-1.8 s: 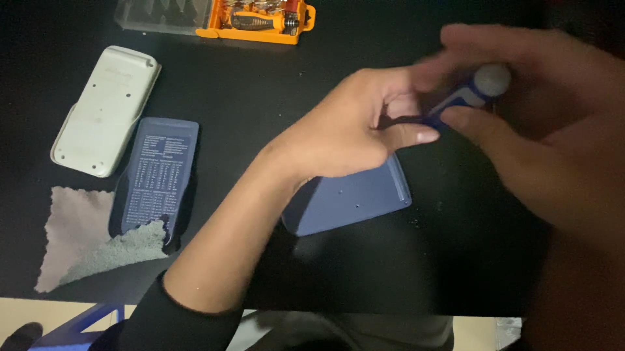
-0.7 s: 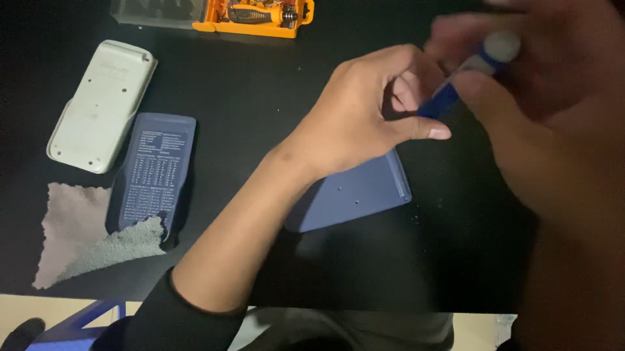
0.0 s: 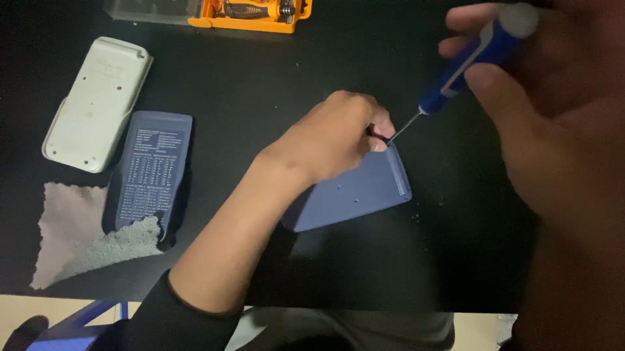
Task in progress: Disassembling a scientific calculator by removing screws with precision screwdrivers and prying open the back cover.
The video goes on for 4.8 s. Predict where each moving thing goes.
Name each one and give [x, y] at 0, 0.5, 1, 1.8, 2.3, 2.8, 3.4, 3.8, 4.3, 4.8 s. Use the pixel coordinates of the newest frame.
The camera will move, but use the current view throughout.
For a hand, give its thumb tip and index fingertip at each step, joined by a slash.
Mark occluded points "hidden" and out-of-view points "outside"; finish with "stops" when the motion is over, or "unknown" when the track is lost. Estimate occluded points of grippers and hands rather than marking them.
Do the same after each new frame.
blue and grey screwdriver: [457, 78] [482, 62] [512, 128] [543, 198] [526, 196] [519, 196] [497, 189] [482, 193] [487, 177] [497, 176]
left hand: [378, 146]/[389, 142] [378, 134]/[382, 135] [290, 66]/[293, 48] [296, 128]/[286, 99] [393, 218]/[372, 164] [392, 213]/[370, 164] [392, 211]/[370, 167] [392, 211]/[369, 166] [460, 203]/[488, 160] [479, 206]/[494, 171]
right hand: [477, 65]/outside [519, 58]/[521, 1] unknown

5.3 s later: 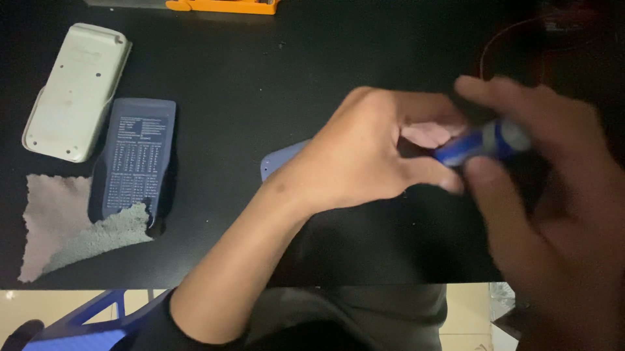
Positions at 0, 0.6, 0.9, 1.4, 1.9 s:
blue and grey screwdriver: [473, 147] [473, 153] [456, 143] [462, 138] [464, 138]
left hand: [467, 183]/[465, 149] [462, 197]/[469, 142] [464, 205]/[441, 139] [461, 190]/[472, 128] [445, 179]/[453, 152]
right hand: [478, 158]/[498, 87] [464, 151]/[521, 79] [461, 153]/[498, 102] [485, 141]/[508, 112] [496, 146]/[527, 84]

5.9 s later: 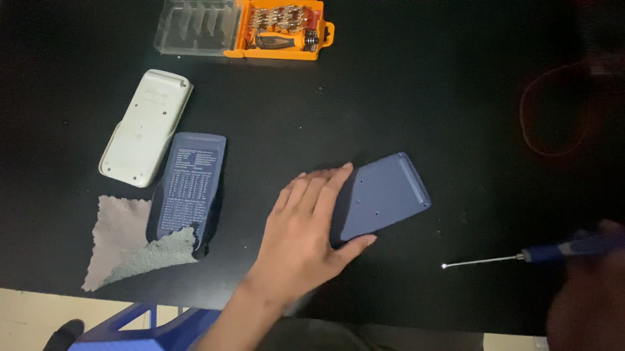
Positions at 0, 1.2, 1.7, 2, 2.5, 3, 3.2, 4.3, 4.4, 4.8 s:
blue and grey screwdriver: [542, 253] hidden hidden hidden [476, 239] [450, 260] [449, 260] [541, 257] [541, 246] [531, 156]
blue calculator back cover: [373, 200] [270, 169] [262, 174] [266, 161] [316, 162] [379, 180] [386, 177] [512, 159] [510, 151] [460, 130]
left hand: [374, 238]/[349, 167] [279, 222]/[218, 152] [261, 245]/[205, 176] [247, 218]/[238, 183] [247, 202]/[260, 197] [283, 205]/[313, 196] [288, 212]/[301, 197] [306, 94]/[308, 78] [313, 99]/[309, 80] [316, 89]/[314, 79]

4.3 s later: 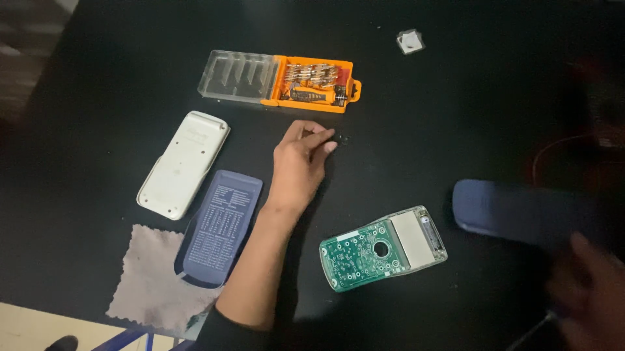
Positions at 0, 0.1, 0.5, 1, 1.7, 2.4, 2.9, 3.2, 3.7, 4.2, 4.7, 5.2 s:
blue and grey screwdriver: [553, 314] [552, 302] [541, 216] [537, 211] [516, 242] [468, 241] [438, 200] [437, 198] [438, 199] [442, 200] stops
blue calculator back cover: [522, 213] [520, 205] [475, 183] [474, 168] [475, 163] stops
calculator body with green circuit board: [383, 250] [383, 250] [383, 250] [383, 250] [374, 263] [370, 256] [368, 256] [367, 256] [368, 256] [371, 257] [382, 262] [382, 262]
orange and black precision screwdriver: [316, 95] [316, 95] [316, 95] [316, 95] [316, 95] [316, 95] [316, 95] [316, 95] [316, 95] [316, 95] [316, 95] [330, 96]
left hand: [333, 142]/[336, 128] [339, 147]/[336, 130] [343, 140]/[341, 131] [338, 160]/[333, 132] [411, 333]/[348, 273] [404, 309]/[363, 261] [407, 313]/[365, 262] [403, 305]/[364, 260] [404, 310]/[364, 261] [407, 305]/[363, 259] [322, 160]/[334, 133] [331, 102]/[339, 87]
right hand: [559, 275]/[572, 239] [551, 297]/[560, 222] [512, 189]/[542, 181] [518, 182]/[549, 169] [568, 192]/[556, 181] [457, 250]/[474, 248] [432, 208]/[441, 203] [434, 217]/[445, 208] [444, 213]/[449, 207] [456, 210]/[457, 207] [460, 213]/[459, 208] [463, 211]/[463, 206]

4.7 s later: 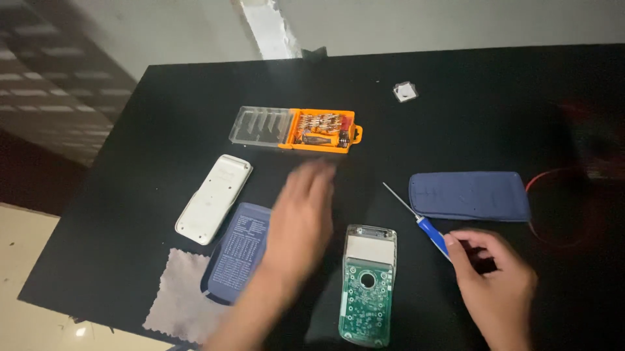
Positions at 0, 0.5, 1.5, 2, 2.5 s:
orange and black precision screwdriver: [323, 139] [339, 141] [423, 342] hidden hidden
left hand: [325, 194]/[335, 171] [339, 146]/[346, 133] [416, 348]/[424, 335] [437, 341]/outside [325, 146]/[322, 150]
right hand: [452, 242]/[452, 237] [455, 240]/[455, 235] [441, 344]/[430, 328] unknown

